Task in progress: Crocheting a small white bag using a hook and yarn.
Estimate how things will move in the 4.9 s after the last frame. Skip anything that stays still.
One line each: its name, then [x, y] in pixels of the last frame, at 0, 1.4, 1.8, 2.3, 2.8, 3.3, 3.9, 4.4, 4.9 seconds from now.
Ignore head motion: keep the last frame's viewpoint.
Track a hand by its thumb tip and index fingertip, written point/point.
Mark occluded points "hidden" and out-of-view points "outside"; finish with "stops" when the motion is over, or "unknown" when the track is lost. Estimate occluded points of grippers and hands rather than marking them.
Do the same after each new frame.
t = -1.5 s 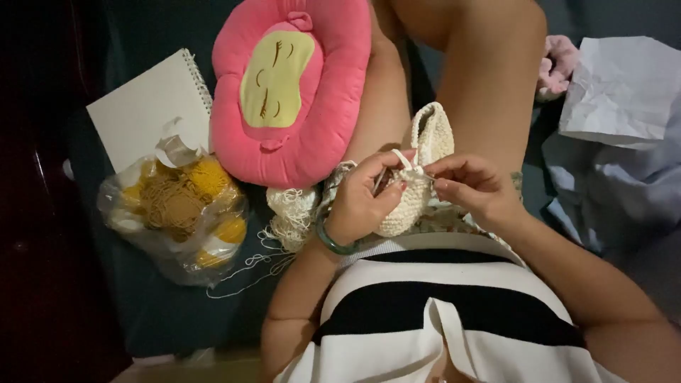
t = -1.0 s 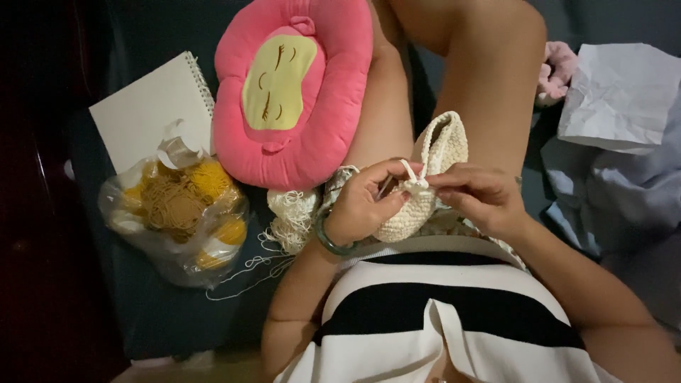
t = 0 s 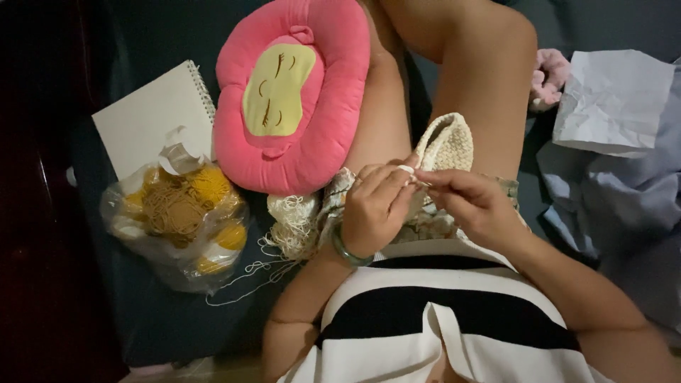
cream crocheted bag: [438, 157] [439, 159] [437, 180] [410, 181] [415, 143] [411, 147] [400, 154] [393, 130] [403, 143]
crochet hook with pink handle: hidden [454, 177] [443, 178] [430, 173] [445, 167] [455, 177] hidden hidden [457, 173]
left hand: [418, 183]/[419, 169] [417, 187]/[434, 168] [430, 193]/[440, 160] [415, 204]/[420, 165] [440, 185]/[442, 150] [451, 200]/[449, 165] [440, 207]/[447, 171] [428, 188]/[441, 165] [436, 178]/[451, 167]
right hand: [434, 191]/[417, 174] [466, 177]/[481, 188] [460, 188]/[438, 181] [446, 181]/[425, 168] [461, 176]/[449, 164] [463, 185]/[455, 177] [448, 191]/[440, 186] [458, 180]/[447, 169] [467, 185]/[452, 181]

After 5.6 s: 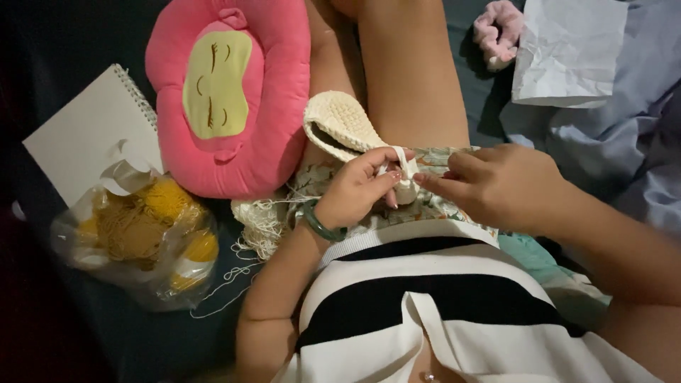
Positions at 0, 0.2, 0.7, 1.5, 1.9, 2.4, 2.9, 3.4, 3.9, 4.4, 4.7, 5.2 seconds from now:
cream crocheted bag: [358, 138] [358, 142] [353, 150] [354, 150] [351, 150] [352, 147] [360, 146] [374, 135] [385, 130] [387, 133] [383, 123] [396, 134]
crochet hook with pink handle: [441, 178] [444, 178] [433, 177] hidden hidden hidden hidden [432, 175] [426, 172] [429, 163] [430, 157] [437, 159]
left hand: [400, 173]/[412, 160] [392, 175]/[415, 156] [390, 180]/[403, 150] [402, 179]/[402, 149] [405, 181]/[393, 151] [404, 187]/[393, 154] [401, 193]/[395, 155] [403, 184]/[413, 142] [412, 183]/[427, 166] [406, 185]/[419, 165] [418, 170]/[426, 142] [409, 172]/[409, 148]
right hand: [453, 182]/[424, 178] [453, 183]/[426, 179] [432, 188]/[418, 181] [422, 185]/[420, 178] [419, 190]/[413, 180] [420, 196]/[406, 179] [432, 193]/[408, 184] [439, 176]/[411, 169] [458, 181]/[426, 172] [440, 176]/[417, 157] [433, 168]/[421, 156] [426, 162]/[428, 135]

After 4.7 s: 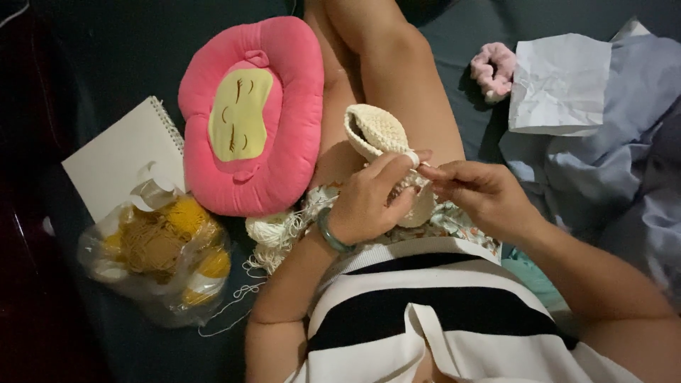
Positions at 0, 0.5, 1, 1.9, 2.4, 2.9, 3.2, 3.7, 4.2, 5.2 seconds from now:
cream crocheted bag: [386, 144] [399, 154] [398, 215] [373, 227] [387, 220] [403, 200] [403, 189] [360, 161] [359, 167] [368, 164]
crochet hook with pink handle: [430, 174] [435, 175] [440, 176] [444, 199] [424, 189] [431, 186] [435, 185] [441, 183] [462, 189] [457, 187]
left hand: [418, 186]/[425, 161] [410, 188]/[410, 166] [406, 201]/[426, 169] [404, 215]/[413, 206] [411, 201]/[427, 187] [412, 195]/[410, 173] [424, 199]/[417, 175] [418, 193]/[412, 180] [415, 194]/[410, 184] [414, 199]/[415, 188]
right hand: [432, 185]/[421, 174] [426, 179]/[427, 155] [453, 181]/[447, 180] [462, 204]/[456, 197] [445, 193]/[430, 186] [425, 179]/[412, 167] [437, 181]/[426, 170] [451, 182]/[443, 189] [469, 195]/[430, 184] [479, 196]/[437, 188]

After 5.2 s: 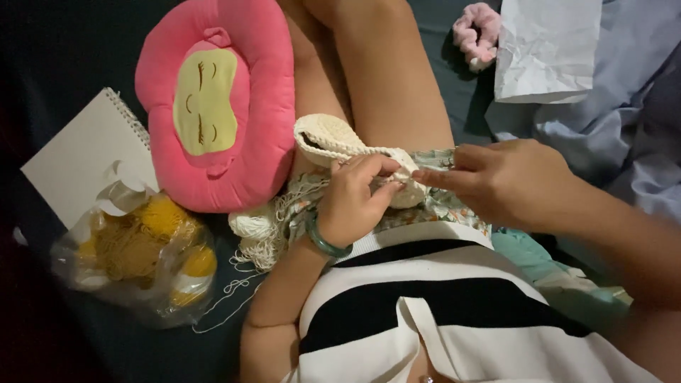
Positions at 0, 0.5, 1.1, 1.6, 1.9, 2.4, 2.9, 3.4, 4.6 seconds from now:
crochet hook with pink handle: [443, 170] [450, 183] hidden hidden hidden hidden hidden hidden hidden
left hand: [398, 186]/[398, 173] [404, 190]/[404, 179] [403, 186]/[402, 177] [403, 186]/[405, 179] [404, 193]/[406, 187] [407, 189]/[402, 177] [408, 188]/[396, 174] [410, 187]/[397, 175] [403, 182]/[402, 169]
right hand: [466, 177]/[422, 173] [467, 196]/[424, 180] [454, 187]/[422, 177] [459, 191]/[424, 181] [457, 189]/[423, 184] [445, 189]/[423, 184] [431, 183]/[418, 180] [425, 180]/[417, 181] [425, 184]/[419, 186]

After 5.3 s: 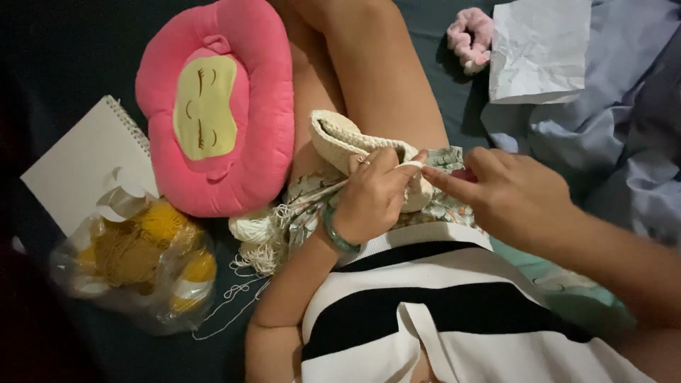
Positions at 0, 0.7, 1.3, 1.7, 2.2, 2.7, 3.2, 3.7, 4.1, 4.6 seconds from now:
cream crocheted bag: [364, 147] [368, 153] [362, 155] [376, 141] [375, 142] [384, 158] [377, 192] [330, 139] [329, 138] [292, 173]
crochet hook with pink handle: [460, 174] [420, 163] [421, 160] [423, 158] [436, 159] [445, 179] [425, 172] [416, 159] [409, 150] [401, 140]
left hand: [401, 187]/[427, 161] [400, 174]/[406, 172] [418, 174]/[401, 149] [413, 180]/[405, 163] [404, 183]/[410, 165] [413, 196]/[414, 192] [401, 195]/[409, 172] [368, 154]/[360, 134] [374, 154]/[370, 125] [378, 184]/[377, 150]
right hand: [484, 188]/[427, 174] [435, 167]/[407, 152] [420, 167]/[410, 157] [434, 164]/[422, 154] [465, 179]/[447, 178] [467, 182]/[459, 182] [441, 174]/[420, 166] [402, 134]/[390, 123] [404, 143]/[394, 128] [412, 157]/[404, 140]

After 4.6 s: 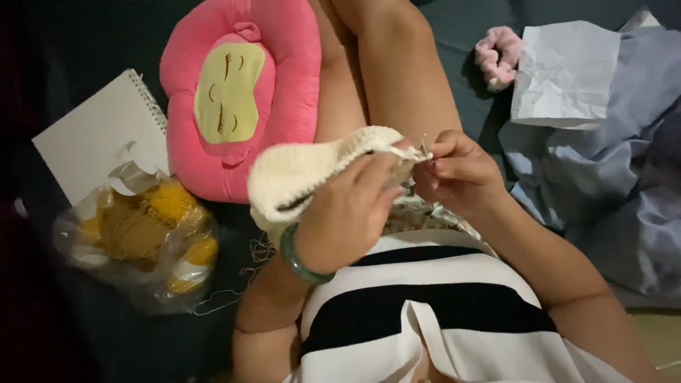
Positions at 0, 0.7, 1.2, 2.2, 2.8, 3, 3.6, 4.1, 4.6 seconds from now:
cream crocheted bag: [319, 168] [346, 140] [357, 142] [382, 142] [391, 151] [387, 149] stops
crochet hook with pink handle: [426, 149] [447, 153] [458, 155] [453, 141] [451, 130] [440, 134] [459, 145] [462, 144] [465, 143]
left hand: [403, 189]/[407, 155] [405, 154]/[401, 124] [419, 150]/[409, 124] [413, 129]/[403, 113] [414, 121]/[412, 106] [416, 118]/[413, 106] [422, 127]/[418, 118] [411, 130]/[419, 122] [408, 129]/[417, 118]
right hand: [434, 167]/[429, 149] [452, 157]/[439, 160] [462, 168]/[438, 154] [457, 157]/[434, 141] [451, 135]/[433, 121] [460, 140]/[434, 138] [473, 166]/[437, 138] [481, 158]/[446, 139] [467, 148]/[441, 126]

